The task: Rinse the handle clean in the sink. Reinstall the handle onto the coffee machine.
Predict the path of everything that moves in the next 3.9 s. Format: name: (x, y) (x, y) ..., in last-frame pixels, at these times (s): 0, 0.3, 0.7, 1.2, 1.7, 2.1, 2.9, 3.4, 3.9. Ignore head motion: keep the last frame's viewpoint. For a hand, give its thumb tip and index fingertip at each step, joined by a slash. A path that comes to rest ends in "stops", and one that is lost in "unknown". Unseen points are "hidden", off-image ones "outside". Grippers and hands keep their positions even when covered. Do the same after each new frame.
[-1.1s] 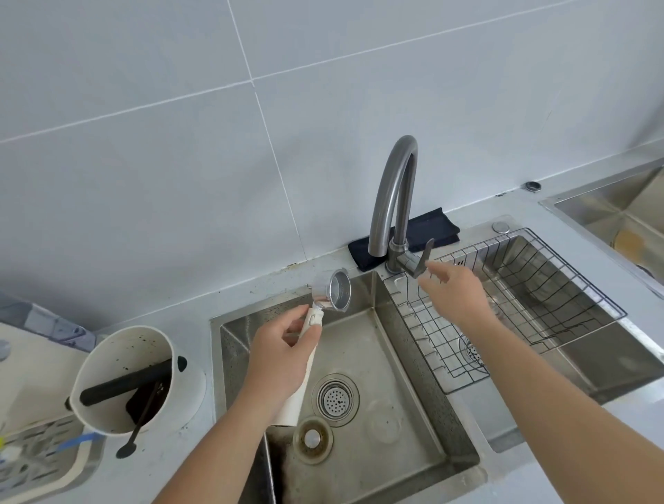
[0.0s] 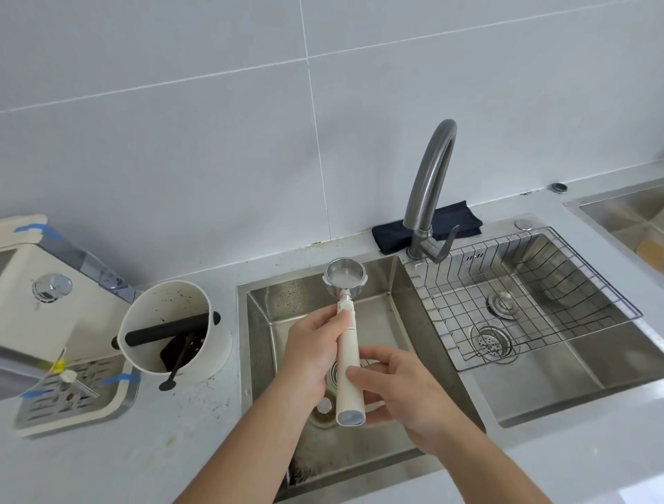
portafilter with cream handle: (348, 338) (333, 346) (289, 369) (200, 435) outside outside outside outside outside
left hand: (352, 310)/(354, 307) (336, 320)/(339, 316) (289, 344)/(295, 331) (209, 407)/(217, 396) (90, 484)/(117, 456) outside/(60, 483) outside outside outside
right hand: (347, 371)/(343, 357) (327, 380)/(326, 365) (276, 413)/(279, 387) (170, 500)/(189, 460) outside outside outside outside outside

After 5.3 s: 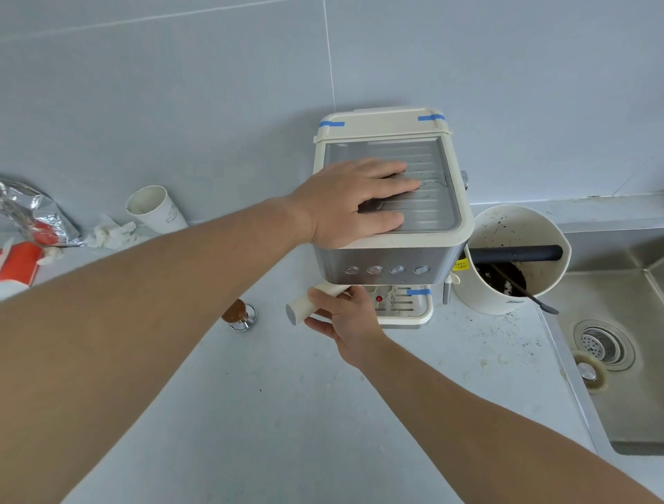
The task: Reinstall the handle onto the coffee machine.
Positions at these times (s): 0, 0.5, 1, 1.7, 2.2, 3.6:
portafilter with cream handle: (324, 293) (311, 282) (306, 275) (344, 308) (364, 312) (380, 317)
left hand: (399, 213)/(413, 182) (400, 212)/(414, 177) (400, 212)/(411, 176) (402, 211)/(412, 176) (395, 207)/(395, 168) (374, 196)/(365, 215)
right hand: (307, 292)/(320, 285) (294, 281)/(311, 273) (287, 272)/(309, 270) (320, 322)/(325, 297) (339, 330)/(342, 317) (399, 315)/(387, 313)

